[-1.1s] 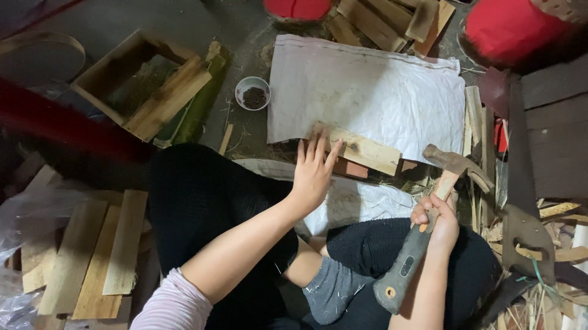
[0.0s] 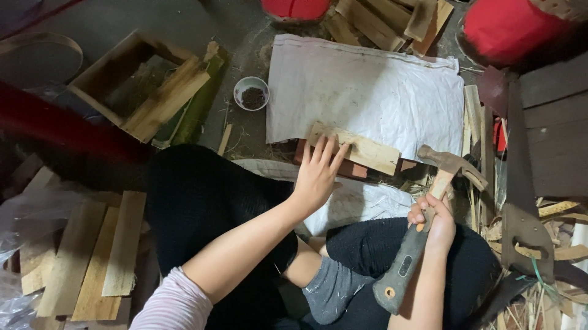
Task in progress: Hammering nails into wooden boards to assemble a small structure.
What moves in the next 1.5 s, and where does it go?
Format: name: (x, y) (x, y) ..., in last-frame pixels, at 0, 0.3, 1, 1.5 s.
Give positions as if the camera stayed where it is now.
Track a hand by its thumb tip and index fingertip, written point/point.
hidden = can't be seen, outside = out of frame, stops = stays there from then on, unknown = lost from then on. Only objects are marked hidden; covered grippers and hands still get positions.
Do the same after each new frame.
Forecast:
left hand: (338, 185)/(346, 143) (349, 180)/(349, 141) stops

